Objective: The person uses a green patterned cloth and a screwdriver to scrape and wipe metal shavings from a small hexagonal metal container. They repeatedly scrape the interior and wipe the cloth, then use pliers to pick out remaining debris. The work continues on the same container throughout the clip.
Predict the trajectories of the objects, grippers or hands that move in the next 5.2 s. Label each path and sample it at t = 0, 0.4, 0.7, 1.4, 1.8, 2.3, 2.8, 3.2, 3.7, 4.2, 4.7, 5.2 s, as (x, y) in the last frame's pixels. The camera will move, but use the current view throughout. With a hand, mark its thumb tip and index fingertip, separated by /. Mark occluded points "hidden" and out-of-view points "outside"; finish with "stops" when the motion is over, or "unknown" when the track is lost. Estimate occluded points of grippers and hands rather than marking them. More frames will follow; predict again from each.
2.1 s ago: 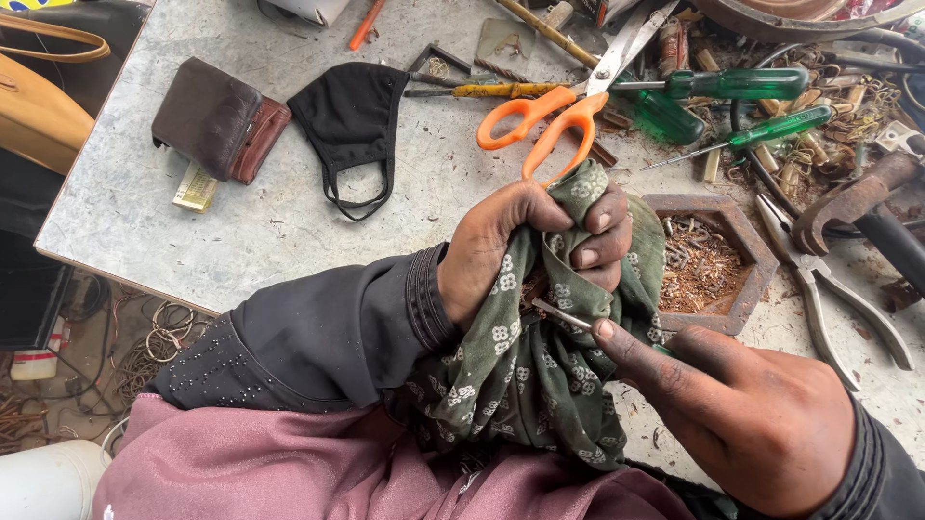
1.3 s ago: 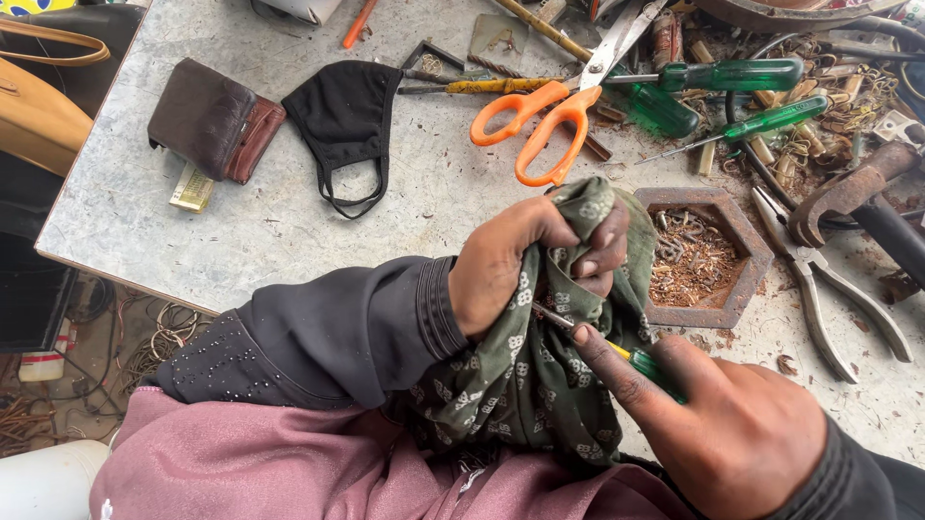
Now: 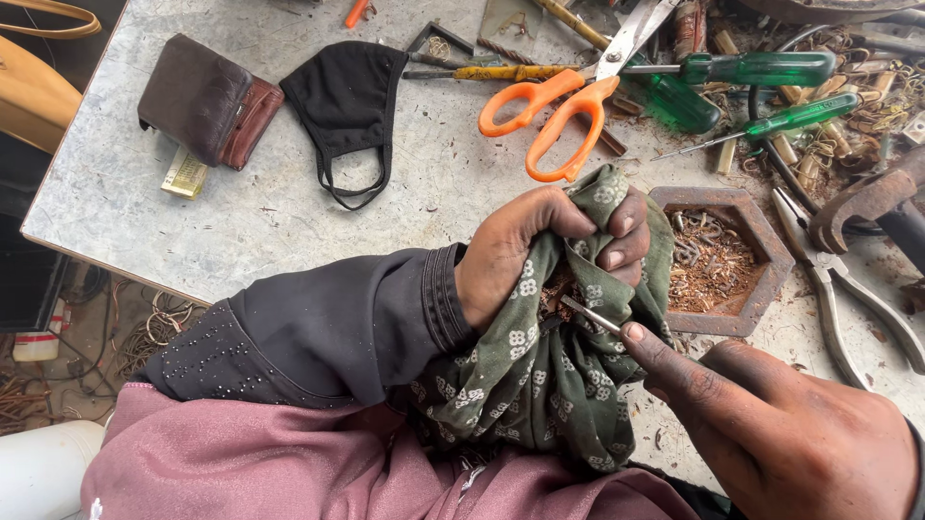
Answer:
green patterned cloth: (546, 350) (550, 354) (549, 350) (550, 349) (549, 356) (553, 349) (562, 349) (558, 348) (569, 355) (580, 364) (566, 340) (558, 335)
green screwdriver with yellow collar: (604, 324) (598, 323) (586, 313) (611, 317) (599, 322) (580, 313) (575, 303) (570, 302) (565, 307) (605, 346) (595, 301) (581, 309)
left hand: (579, 227)/(600, 236) (586, 235)/(615, 238) (564, 216)/(584, 215) (579, 219)/(604, 221) (593, 235)/(613, 242) (560, 216)/(579, 215) (547, 215)/(562, 212) (550, 216)/(567, 219) (559, 226)/(575, 223) (579, 243)/(597, 232) (576, 202)/(604, 199) (584, 214)/(613, 211)
right hand: (681, 408)/(639, 340) (685, 405)/(627, 337) (648, 389)/(613, 328) (686, 397)/(639, 329) (676, 399)/(624, 333) (636, 386)/(608, 325) (631, 374)/(598, 311) (620, 370)/(591, 310) (610, 387)/(593, 320) (608, 375)/(579, 313) (674, 392)/(617, 308) (664, 392)/(603, 313)

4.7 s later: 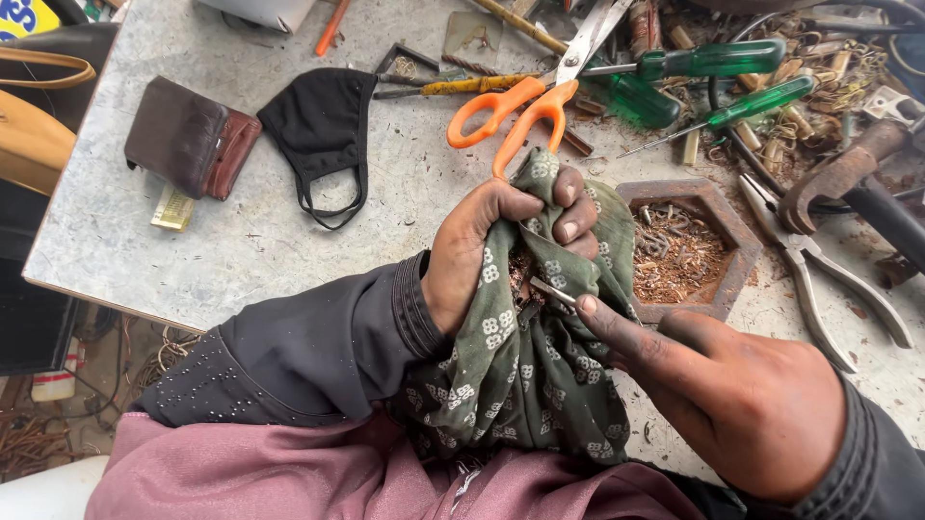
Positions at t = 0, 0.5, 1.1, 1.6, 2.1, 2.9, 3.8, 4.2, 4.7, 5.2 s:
green patterned cloth: (532, 339) (525, 335) (530, 343) (537, 357) (532, 343) (529, 341) (539, 344) (541, 342) (548, 350) (536, 340)
green screwdriver with yellow collar: (567, 299) (556, 308) (607, 336) (591, 319) (574, 300) (577, 300) (594, 283) (589, 293) (595, 307) (563, 295)
left hand: (530, 206)/(556, 200) (539, 217)/(568, 211) (518, 222)/(538, 220) (555, 251)/(571, 249) (544, 215)/(566, 217) (550, 217)/(602, 207) (553, 210)/(581, 217) (560, 210)/(591, 215) (589, 244)/(622, 235) (547, 182)/(562, 240)
right hand: (651, 382)/(586, 304) (643, 383)/(575, 310) (634, 386)/(556, 315) (596, 378)/(551, 318) (662, 380)/(596, 312) (668, 380)/(597, 309) (677, 362)/(627, 304) (668, 378)/(613, 303) (679, 385)/(616, 315) (639, 361)/(592, 306)

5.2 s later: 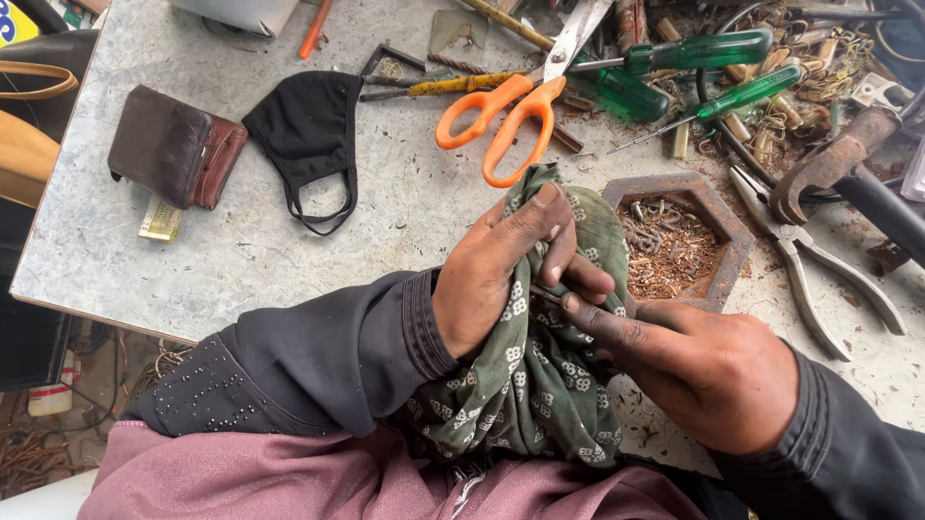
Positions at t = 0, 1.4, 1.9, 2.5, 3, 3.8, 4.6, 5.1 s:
green patterned cloth: (528, 347) (479, 391) (462, 378) (473, 394) (483, 384) (497, 349) (515, 354) (513, 350)
green screwdriver with yellow collar: (554, 299) (603, 310) (597, 297) (611, 298) (623, 299) (630, 287) (651, 250) (656, 266)
left hand: (535, 184)/(552, 243) (454, 189)/(506, 264) (441, 182)/(490, 210) (509, 221)/(540, 244) (471, 148)/(567, 206) (464, 104)/(521, 136) (460, 110)/(543, 141) (440, 95)/(504, 137)
right hand: (632, 364)/(584, 309) (607, 346)/(549, 307) (597, 322)/(528, 284) (643, 324)/(557, 262) (608, 321)/(575, 246) (629, 315)/(603, 255) (641, 269)/(629, 208) (646, 303)/(643, 234)

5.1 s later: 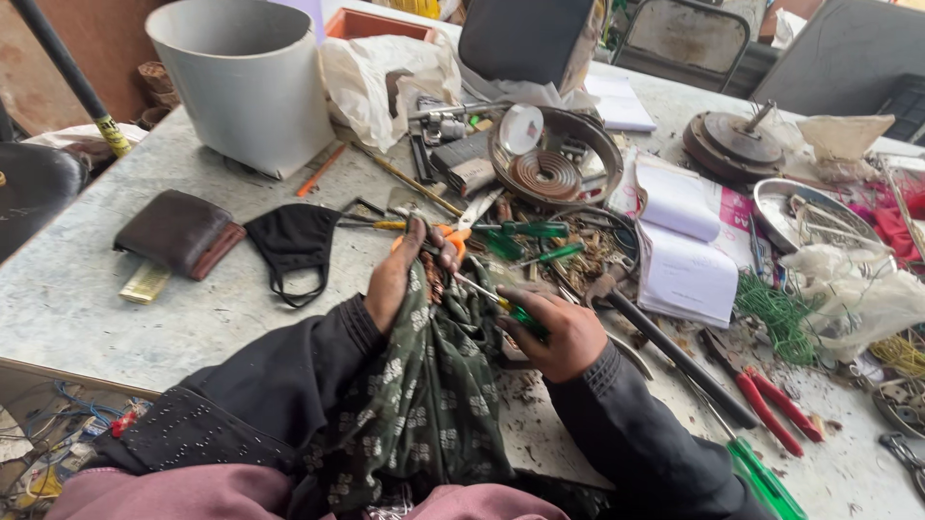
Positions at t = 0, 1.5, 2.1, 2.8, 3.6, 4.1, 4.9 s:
green screwdriver with yellow collar: (506, 305) (531, 301) (515, 293) (479, 294) (471, 311) (485, 310) (476, 334)
left hand: (408, 219)/(434, 245) (452, 209)/(471, 237) (444, 213)/(467, 237) (444, 218)/(491, 237) (455, 224)/(472, 277) (451, 226)/(456, 273) (472, 247)/(470, 297)
right hand: (502, 326)/(500, 288) (540, 323)/(529, 291) (512, 312)/(519, 285) (516, 336)/(489, 296) (507, 355)/(480, 313) (526, 352)/(502, 310) (522, 373)/(485, 335)

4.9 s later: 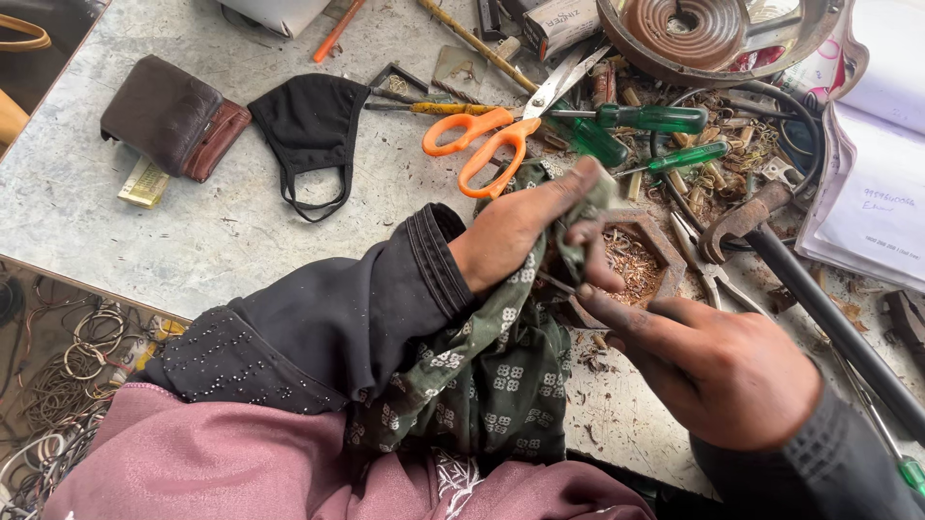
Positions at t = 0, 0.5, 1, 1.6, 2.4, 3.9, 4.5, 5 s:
green patterned cloth: (491, 347) (497, 345) (505, 344) (506, 339) (507, 345) (503, 341) (504, 339) (513, 341)
green screwdriver with yellow collar: (567, 289) (552, 273) (546, 270) (601, 305) (549, 267) (663, 283) (553, 282) (553, 277)
left hand: (573, 159)/(563, 239) (523, 135)/(533, 206) (481, 126)/(514, 197) (481, 126)/(515, 203) (493, 119)/(542, 178) (526, 120)/(581, 187) (547, 146)/(588, 184) (566, 158)/(607, 171)
right hand: (631, 353)/(581, 294) (606, 338)/(573, 289) (606, 341)/(560, 277) (606, 335)/(565, 285) (612, 325)/(574, 272) (638, 292)/(643, 218) (598, 335)/(572, 276) (603, 336)/(566, 272)

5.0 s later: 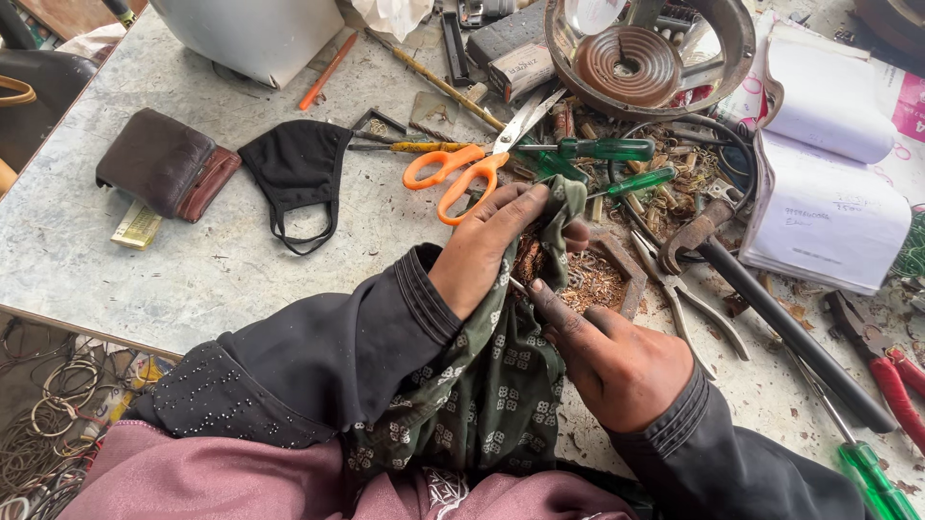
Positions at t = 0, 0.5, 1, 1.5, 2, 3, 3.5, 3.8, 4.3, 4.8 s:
green patterned cloth: (491, 354) (485, 356) (488, 357) (484, 360) (466, 378) (483, 354) (484, 351) stops
green screwdriver with yellow collar: (522, 289) (542, 290) (568, 271) (617, 320) (635, 342) (612, 274) (615, 348) stops
left hand: (529, 189)/(565, 200) (525, 184)/(584, 212) (534, 197)/(548, 244) (554, 213)/(540, 262) (581, 278)/(587, 275) (548, 228)/(551, 188) (574, 253)/(576, 203) (574, 240)/(571, 207) (571, 245)/(570, 208) (573, 250)/(577, 216)
right hand: (572, 346)/(535, 288) (585, 348)/(564, 291) (611, 341)/(588, 278) (618, 352)/(595, 294) (641, 368)/(613, 303) (547, 345)/(568, 296) (606, 307)/(618, 259) (606, 313)/(618, 275) (624, 296)/(628, 272) (616, 309)/(619, 277)

